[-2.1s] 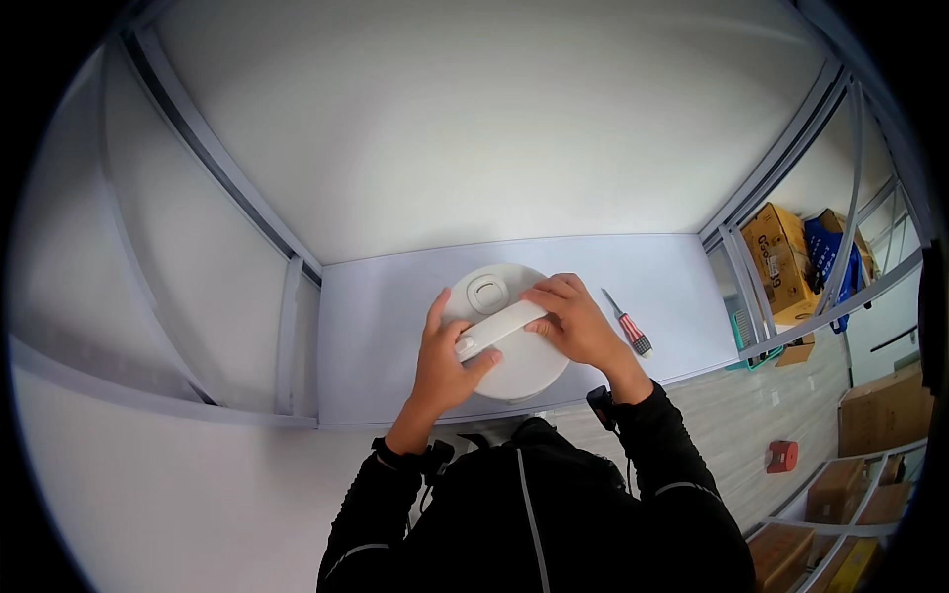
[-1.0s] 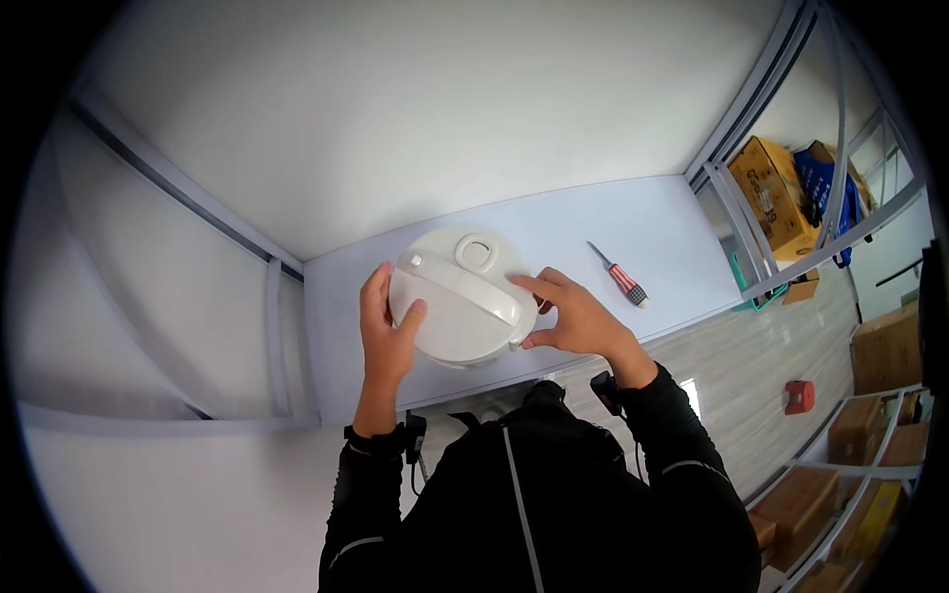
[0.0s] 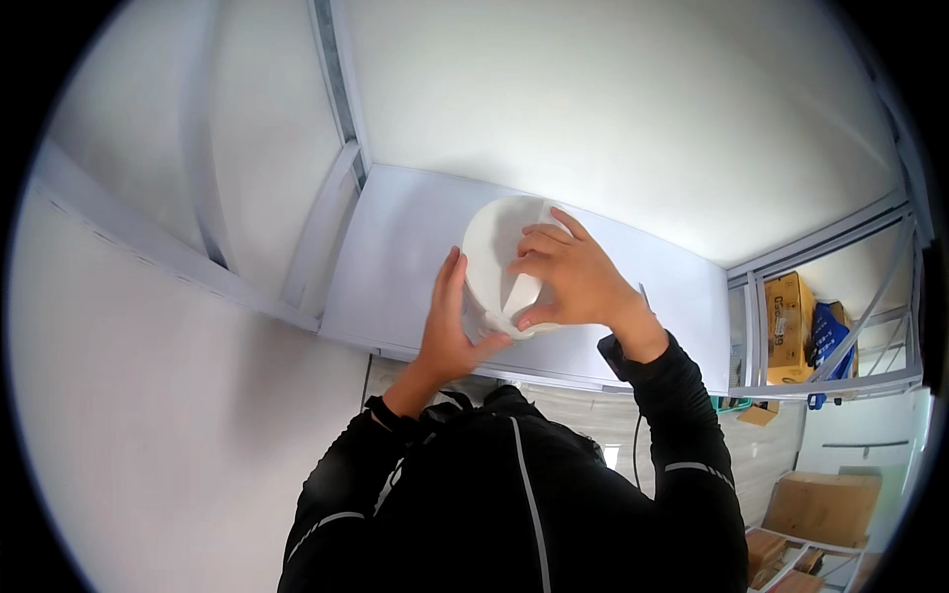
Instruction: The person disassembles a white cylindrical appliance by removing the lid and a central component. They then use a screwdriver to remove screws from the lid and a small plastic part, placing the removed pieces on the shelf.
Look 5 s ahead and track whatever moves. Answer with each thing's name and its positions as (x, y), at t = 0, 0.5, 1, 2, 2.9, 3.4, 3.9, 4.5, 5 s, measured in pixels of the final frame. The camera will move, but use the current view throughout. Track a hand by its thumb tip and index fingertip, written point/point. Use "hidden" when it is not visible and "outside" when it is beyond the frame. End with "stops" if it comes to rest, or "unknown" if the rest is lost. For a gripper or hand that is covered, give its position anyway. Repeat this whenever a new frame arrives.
round white lid with handle: (519, 264) (529, 282) (533, 284) (540, 287) (645, 269) (630, 292) (613, 312) (602, 295) (642, 299)
white cylindrical appliance body: (491, 320) (494, 328) (497, 322) (506, 319) (563, 284) (526, 271) stops
red and black screwdriver: (644, 294) (644, 294) (644, 294) (644, 294) (644, 294) (644, 294) (644, 294) (644, 294) (663, 302)
small cream plastic valve cap: hidden hidden hidden hidden (635, 321) (628, 338) (617, 361) (600, 342) (636, 342)
left hand: (508, 330)/(459, 253) (521, 359)/(462, 265) (517, 357)/(470, 260) (527, 356)/(477, 259) (554, 351)/(546, 298) (555, 343)/(555, 283) (551, 364)/(552, 300) (531, 298)/(537, 265) (583, 288)/(577, 239)
right hand: (522, 321)/(515, 270) (508, 333)/(508, 289) (509, 327)/(509, 285) (530, 299)/(531, 268) (677, 267)/(657, 232) (659, 262)/(638, 245) (654, 300)/(644, 282) (659, 323)/(654, 300) (689, 330)/(675, 317)

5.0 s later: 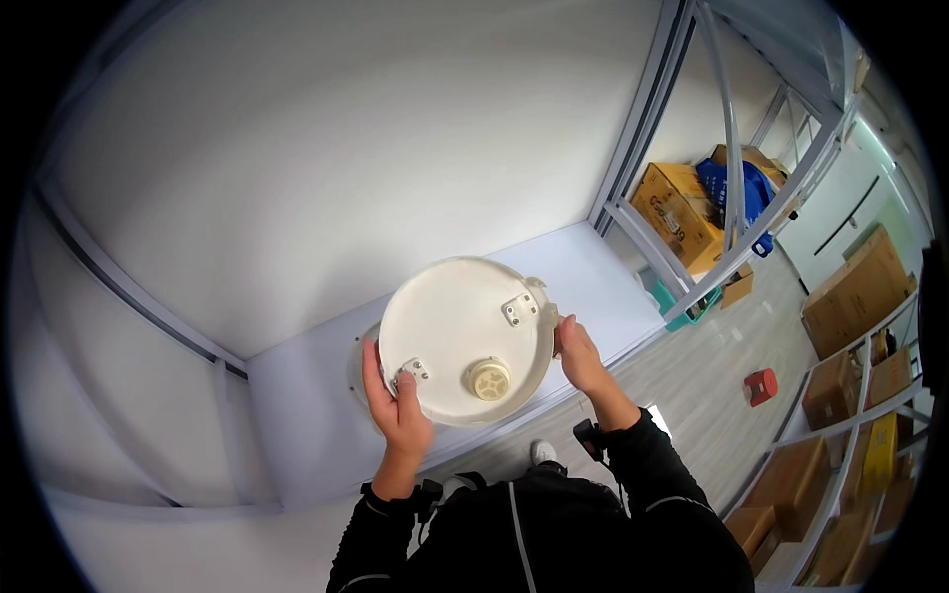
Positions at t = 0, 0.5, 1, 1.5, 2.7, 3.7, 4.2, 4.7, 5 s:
round white lid with handle: (466, 341) (507, 343) (527, 361) (530, 339) (540, 321) (545, 321) (541, 329) (547, 335) (561, 325)
red and black screwdriver: (551, 319) (561, 305) (569, 293) (598, 312) hidden hidden (606, 321) stops
small cream plastic valve cap: (488, 380) (550, 358) (560, 377) (563, 349) (592, 325) (634, 303) (622, 312) stops
left hand: (404, 374)/(373, 340) (467, 381)/(440, 359) (491, 384)/(472, 361) (504, 361)/(478, 347) (520, 338)/(492, 326) (522, 331)/(501, 322) (512, 342)/(495, 332) (518, 349)/(503, 337) (534, 339)/(517, 325)
right hand: (545, 323)/(529, 320) (523, 358)/(518, 337) (572, 311)/(567, 291) (600, 326)/(600, 311) (580, 347)/(573, 320) (618, 327)/(613, 304) (609, 328)/(611, 309) (611, 332)/(616, 314) (613, 341)/(616, 329)

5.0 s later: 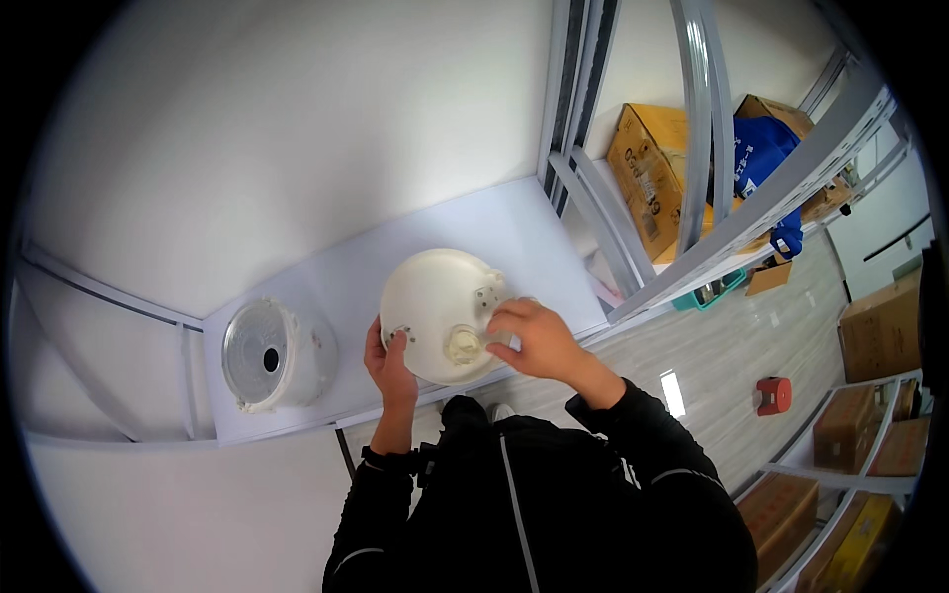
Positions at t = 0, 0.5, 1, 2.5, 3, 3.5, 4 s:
round white lid with handle: (443, 316) (435, 317) (416, 329) (415, 346) (423, 341) (422, 337) (423, 330)
red and black screwdriver: (493, 320) (493, 320) (493, 320) (467, 294) (478, 320) (476, 332) (468, 337)
translucent white sealing ring: (464, 342) (509, 298) (517, 325) hidden hidden hidden hidden
left hand: (397, 331)/(389, 312) (392, 336)/(381, 316) (373, 350)/(363, 331) (375, 368)/(366, 351) (404, 345)/(377, 323) (464, 350)/(452, 325) (467, 356)/(457, 337)
right hand: (494, 349)/(496, 335) (500, 326)/(507, 319) (520, 343)/(523, 337) (480, 309)/(485, 289) (501, 327)/(505, 308) (499, 339)/(504, 320) (498, 338)/(502, 321)

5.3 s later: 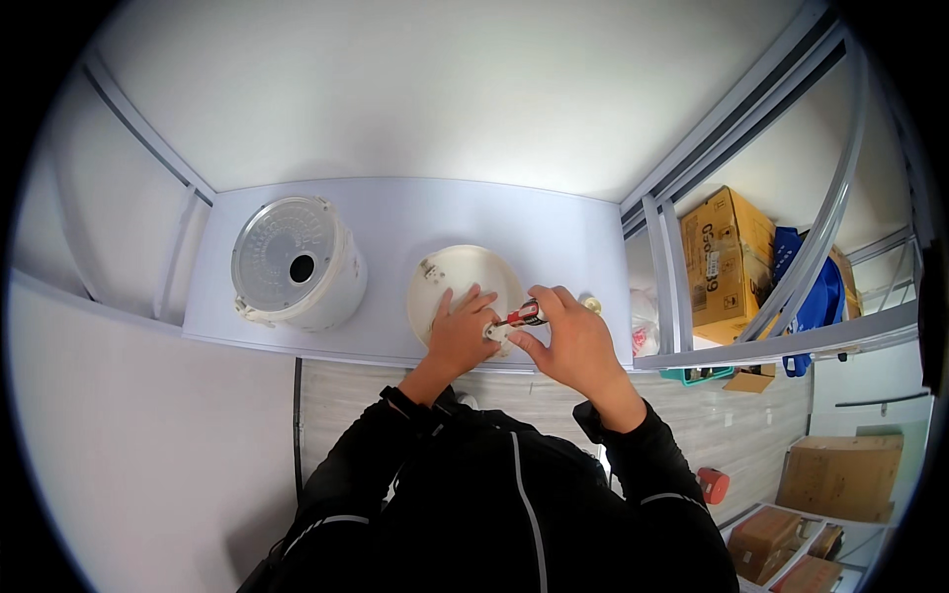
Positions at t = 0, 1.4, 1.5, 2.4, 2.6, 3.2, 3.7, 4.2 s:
red and black screwdriver: (520, 317) (529, 316) (529, 318) (521, 317) (522, 315) (583, 292) (630, 340) (634, 337)
left hand: (494, 346)/(496, 327) (491, 344)/(495, 328) (490, 344)/(494, 328) (497, 330)/(494, 323) (497, 329)/(494, 319) (510, 321)/(511, 314) (551, 333)/(553, 330) (528, 312)/(536, 305)
right hand: (531, 330)/(531, 304) (528, 323)/(537, 297) (541, 324)/(544, 298) (522, 321)/(530, 294) (523, 319)/(533, 289) (586, 297)/(608, 275) (629, 346)/(654, 328) (636, 343)/(659, 324)

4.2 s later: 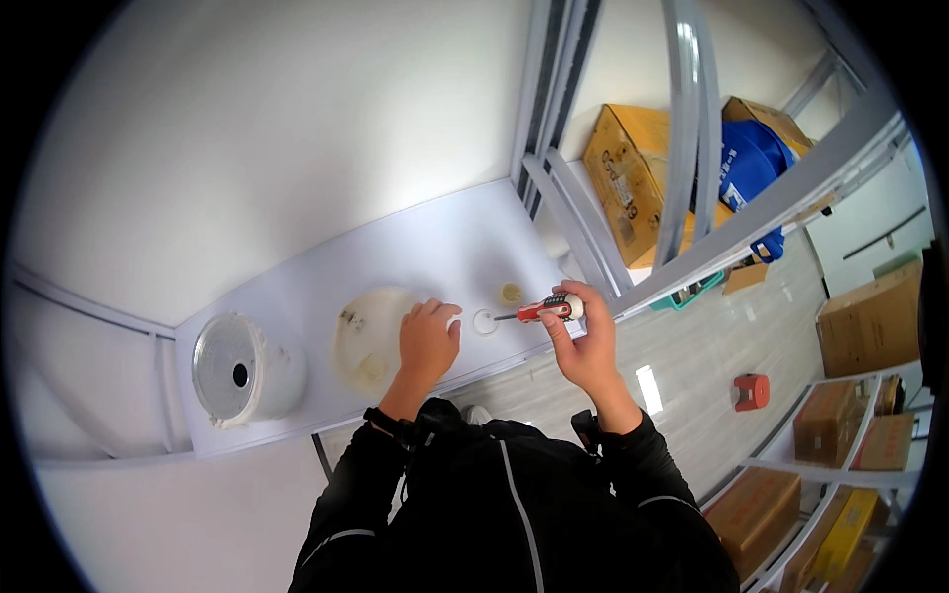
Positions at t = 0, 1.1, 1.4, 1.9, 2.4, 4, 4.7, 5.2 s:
red and black screwdriver: (540, 311) (427, 348) (429, 351) (429, 351) (429, 351) (411, 362) stops
left hand: (452, 324)/(456, 314) (434, 366)/(428, 347) (439, 367)/(428, 346) (441, 369)/(430, 347) (441, 368)/(431, 346) (432, 364)/(431, 350) (434, 364)/(425, 359) (436, 362)/(424, 350)
right hand: (544, 315)/(561, 286) (435, 358)/(426, 324) (438, 358)/(432, 327) (439, 357)/(431, 327) (436, 359)/(429, 328) (418, 360)/(401, 342) (417, 374)/(398, 342) (416, 367)/(406, 329)

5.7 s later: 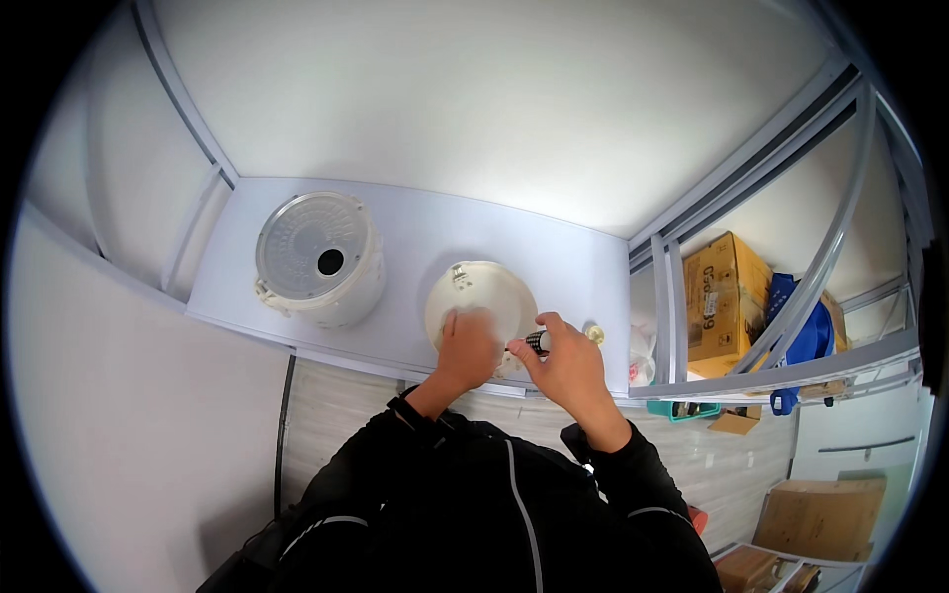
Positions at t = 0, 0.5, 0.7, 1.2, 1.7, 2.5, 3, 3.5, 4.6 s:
red and black screwdriver: (528, 344) (521, 344) (522, 342) (536, 333) (603, 321) (647, 386) (636, 373) (608, 361) (554, 348)
left hand: (496, 357)/(492, 348) (497, 354)/(492, 350) (496, 355)/(489, 350) (488, 351)/(486, 347) (476, 335)/(478, 331) (547, 344)/(554, 345) (526, 327)/(526, 305) (482, 345)/(489, 328) (494, 353)/(485, 330)
right hand: (523, 351)/(539, 319) (519, 342)/(534, 316) (521, 340)/(534, 312) (541, 339)/(547, 314) (610, 328)/(623, 308) (648, 394)/(663, 380) (637, 382)/(653, 368) (611, 368)/(627, 353) (556, 356)/(568, 337)

